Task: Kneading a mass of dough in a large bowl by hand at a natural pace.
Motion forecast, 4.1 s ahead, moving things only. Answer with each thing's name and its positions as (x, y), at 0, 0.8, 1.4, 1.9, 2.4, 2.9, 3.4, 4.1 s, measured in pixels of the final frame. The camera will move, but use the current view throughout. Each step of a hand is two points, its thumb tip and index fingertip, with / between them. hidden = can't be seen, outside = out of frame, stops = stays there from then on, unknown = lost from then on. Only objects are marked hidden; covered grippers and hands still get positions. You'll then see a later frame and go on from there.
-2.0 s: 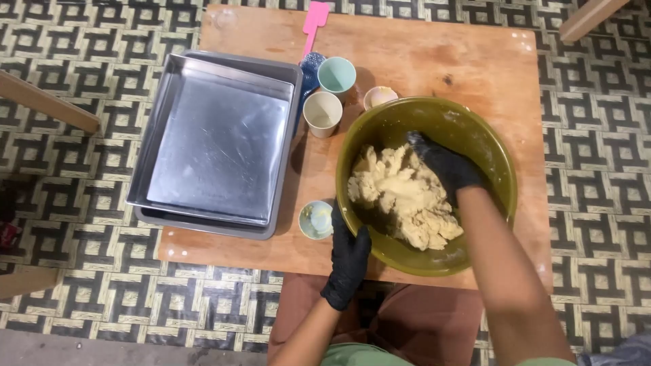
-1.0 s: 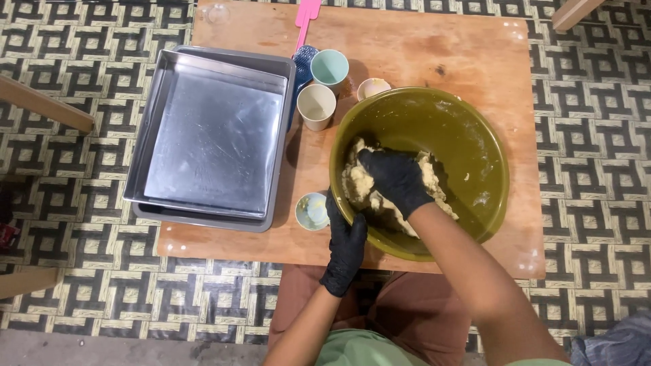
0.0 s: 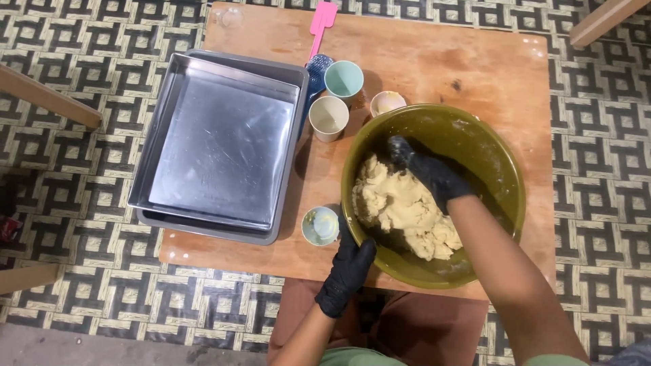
mass of pale yellow dough: (406, 205) (399, 228) (400, 232) (403, 221) (409, 223) (404, 208) (406, 203) (414, 211)
left hand: (374, 232)/(347, 209) (365, 241)/(326, 201) (363, 241)/(325, 202) (367, 238)/(330, 201) (367, 236)/(333, 200) stops
right hand: (452, 145)/(417, 138) (397, 250)/(392, 221) (380, 234)/(374, 198) (363, 233)/(357, 190) (421, 261)/(407, 240) (425, 249)/(413, 202) (422, 198)/(415, 177) (448, 164)/(432, 162)

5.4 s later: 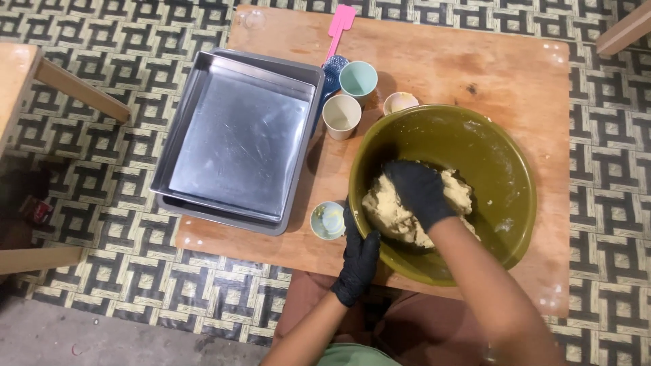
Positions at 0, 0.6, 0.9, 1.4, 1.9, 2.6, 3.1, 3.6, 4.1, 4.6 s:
small piece of pale yellow dough: hidden hidden hidden hidden hidden (457, 168) (458, 178) (479, 178) (490, 178) (496, 177)
right hand: (396, 192)/(392, 185) (418, 237)/(404, 182) (414, 206)/(396, 178) (405, 214)/(406, 168) (437, 200)/(445, 172) (459, 172)/(467, 156) (448, 195)/(460, 155) (474, 168)/(478, 160) (490, 173)/(497, 157) (490, 173)/(494, 155)

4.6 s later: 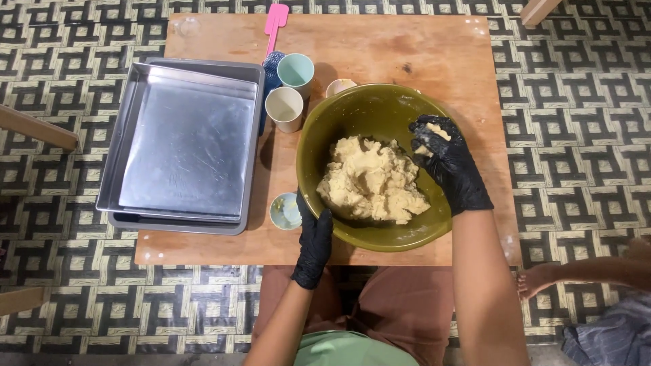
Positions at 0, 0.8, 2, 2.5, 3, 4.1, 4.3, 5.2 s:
small piece of pale yellow dough: (430, 140) (437, 150) (414, 167) (403, 165) (424, 164) (412, 184) (392, 161) (403, 180)
right hand: (423, 137)/(426, 120) (447, 141)/(418, 129) (416, 159)/(406, 143) (425, 156)/(418, 157) (442, 163)/(434, 147) (443, 159)/(428, 168) (418, 160)/(400, 150) (421, 157)/(411, 139)

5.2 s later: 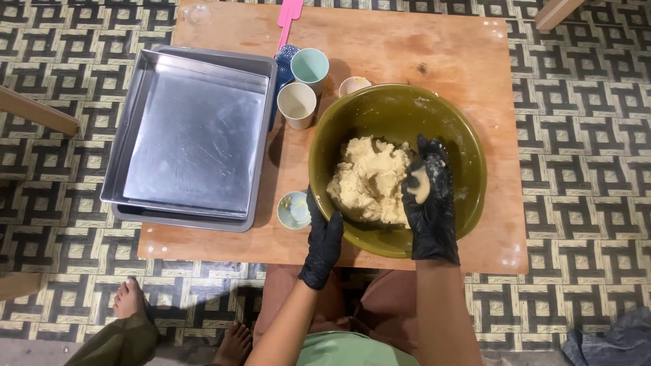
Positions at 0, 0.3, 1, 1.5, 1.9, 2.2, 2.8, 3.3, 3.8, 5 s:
small piece of pale yellow dough: (420, 184) (423, 197) (408, 161) (414, 159) (421, 161) (421, 162) (416, 165) (412, 164) (416, 166) (409, 158)
right hand: (440, 161)/(431, 142) (449, 170)/(438, 164) (416, 171)/(421, 159) (418, 171)/(425, 167) (415, 167)/(425, 152) (413, 166)/(425, 151) (456, 153)/(435, 138) (429, 165)/(427, 152) (429, 168)/(437, 158) (413, 180)/(425, 159)

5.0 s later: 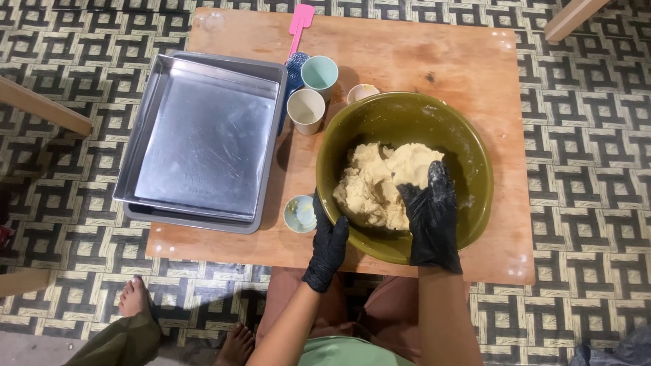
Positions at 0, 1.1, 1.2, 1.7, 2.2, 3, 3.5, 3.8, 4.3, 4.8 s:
mass of pale yellow dough: (380, 187) (385, 187) (388, 186) (391, 185) (390, 184) (380, 176) (390, 183) (393, 186) (390, 177) (395, 178)
right hand: (420, 186)/(433, 166) (396, 184)/(389, 168) (347, 233)/(343, 176) (344, 202)/(343, 187) (335, 222)/(327, 178) (362, 174)/(388, 129) (396, 172)/(398, 136) (390, 190)/(400, 137) (395, 182)/(381, 144) (374, 200)/(369, 180)

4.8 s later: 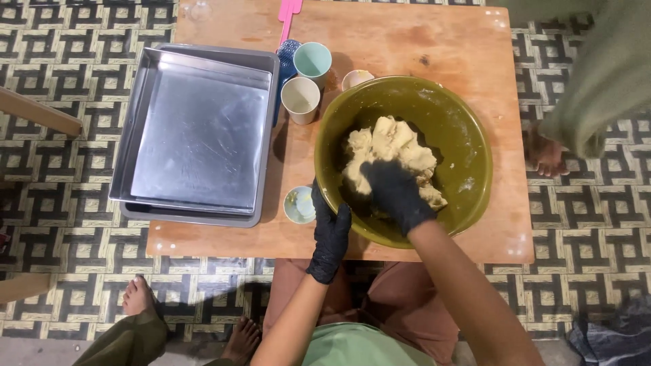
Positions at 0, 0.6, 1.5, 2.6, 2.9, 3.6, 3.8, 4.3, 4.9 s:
mass of pale yellow dough: (393, 165) (388, 166) (396, 172) (395, 177) (392, 175) (382, 184) (385, 187) (394, 188) (387, 172)
right hand: (372, 188)/(366, 168) (401, 156)/(397, 132) (327, 156)/(335, 151) (380, 184)/(373, 167) (397, 188)/(393, 153) (348, 136)/(361, 148) (340, 166)/(339, 161) (385, 204)/(366, 192) (366, 165)/(357, 147)

